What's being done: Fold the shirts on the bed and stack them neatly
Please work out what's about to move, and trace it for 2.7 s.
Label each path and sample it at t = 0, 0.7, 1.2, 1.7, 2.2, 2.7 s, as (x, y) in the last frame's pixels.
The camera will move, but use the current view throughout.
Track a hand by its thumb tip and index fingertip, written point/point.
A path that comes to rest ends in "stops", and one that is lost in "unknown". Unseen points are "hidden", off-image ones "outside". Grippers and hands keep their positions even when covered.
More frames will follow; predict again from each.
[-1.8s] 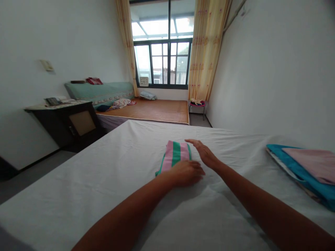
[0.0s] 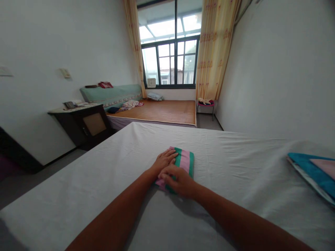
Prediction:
pink and green striped shirt: (181, 164) (176, 173) (174, 165) (179, 177) (177, 174) (216, 166)
left hand: (174, 162)/(178, 155) (173, 158)/(175, 151) (196, 192)/(204, 187) (181, 161)/(188, 160) (173, 159)/(177, 154) (173, 157)/(177, 154)
right hand: (164, 176)/(160, 180) (184, 157)/(182, 153) (190, 158)/(186, 154) (189, 156)/(189, 153) (180, 158)/(179, 155) (219, 156)/(216, 153)

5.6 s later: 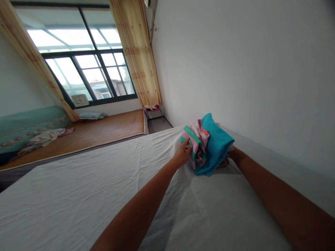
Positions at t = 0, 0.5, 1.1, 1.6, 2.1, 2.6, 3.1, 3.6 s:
pink and green striped shirt: (193, 145) (131, 165) hidden hidden hidden hidden hidden hidden
light pink shirt: (202, 136) (164, 147) outside outside (32, 231) outside outside outside
turquoise shirt: (216, 144) (184, 164) outside (55, 225) (62, 224) outside outside outside
beige long-sleeved shirt: (226, 159) (188, 161) outside outside outside outside outside (90, 211)
left hand: (192, 146)/(192, 138) (156, 159)/(157, 152) outside outside (34, 232)/(36, 234) outside outside outside

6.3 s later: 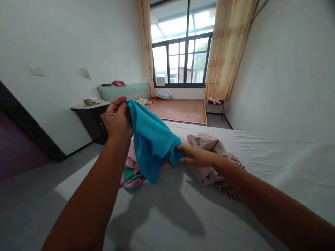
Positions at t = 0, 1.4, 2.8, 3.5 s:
turquoise shirt: (152, 139) (138, 147) stops
beige long-sleeved shirt: (207, 155) (175, 161) (174, 168) (175, 166)
maroon zebra-print shirt: (230, 180) (226, 168) (207, 145) (183, 144)
left hand: (126, 105)/(123, 101) (172, 152)/(175, 150) (160, 122)/(159, 117) (154, 131)/(155, 125)
right hand: (185, 155)/(178, 146) (209, 143)/(208, 146) (221, 94)/(218, 97) (196, 153)/(192, 149)

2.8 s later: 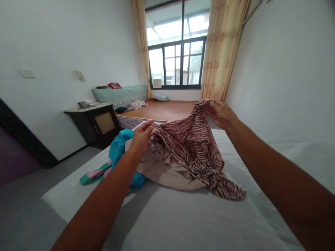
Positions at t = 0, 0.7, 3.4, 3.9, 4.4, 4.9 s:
turquoise shirt: (120, 150) (120, 150) (136, 152) stops
beige long-sleeved shirt: (167, 171) (169, 169) (276, 185) (296, 172) (252, 181) (260, 141)
maroon zebra-print shirt: (196, 148) (176, 146) (163, 133) stops
left hand: (152, 125)/(152, 120) (147, 134)/(148, 127) (167, 160)/(170, 150) (184, 147)/(184, 141) (203, 177)/(208, 167) (198, 139)/(199, 133)
right hand: (211, 96)/(209, 99) (190, 155)/(186, 151) (252, 155)/(252, 156) (262, 149)/(256, 146) (269, 167)/(263, 159) (287, 129)/(276, 123)

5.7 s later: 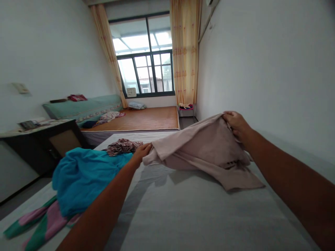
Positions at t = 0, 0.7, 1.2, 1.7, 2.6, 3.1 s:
beige long-sleeved shirt: (204, 148) (195, 158) (204, 182) (207, 178) (197, 179) (199, 177)
left hand: (154, 147)/(155, 148) (150, 160)/(151, 163) (160, 164)/(162, 160) (165, 161)/(163, 161) (161, 150)/(161, 151) (166, 169)/(169, 167)
right hand: (222, 115)/(222, 114) (233, 167)/(225, 165) (238, 150)/(239, 149) (239, 123)/(239, 123) (229, 137)/(226, 136) (235, 149)/(238, 156)

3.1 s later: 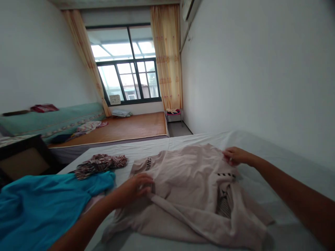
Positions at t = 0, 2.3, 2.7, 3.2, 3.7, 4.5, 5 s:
beige long-sleeved shirt: (188, 192) (184, 189) (183, 189) (184, 198) (181, 198) (185, 202) (187, 195)
left hand: (150, 188)/(155, 184) (120, 203)/(121, 189) (119, 199)/(124, 188) (112, 221)/(119, 208) (137, 197)/(139, 193) (136, 196)/(135, 197) (134, 182)/(134, 182)
right hand: (222, 154)/(225, 160) (249, 176)/(251, 184) (247, 165)/(238, 160) (266, 193)/(264, 190) (231, 180)/(231, 178) (244, 178)/(245, 180) (240, 166)/(240, 168)

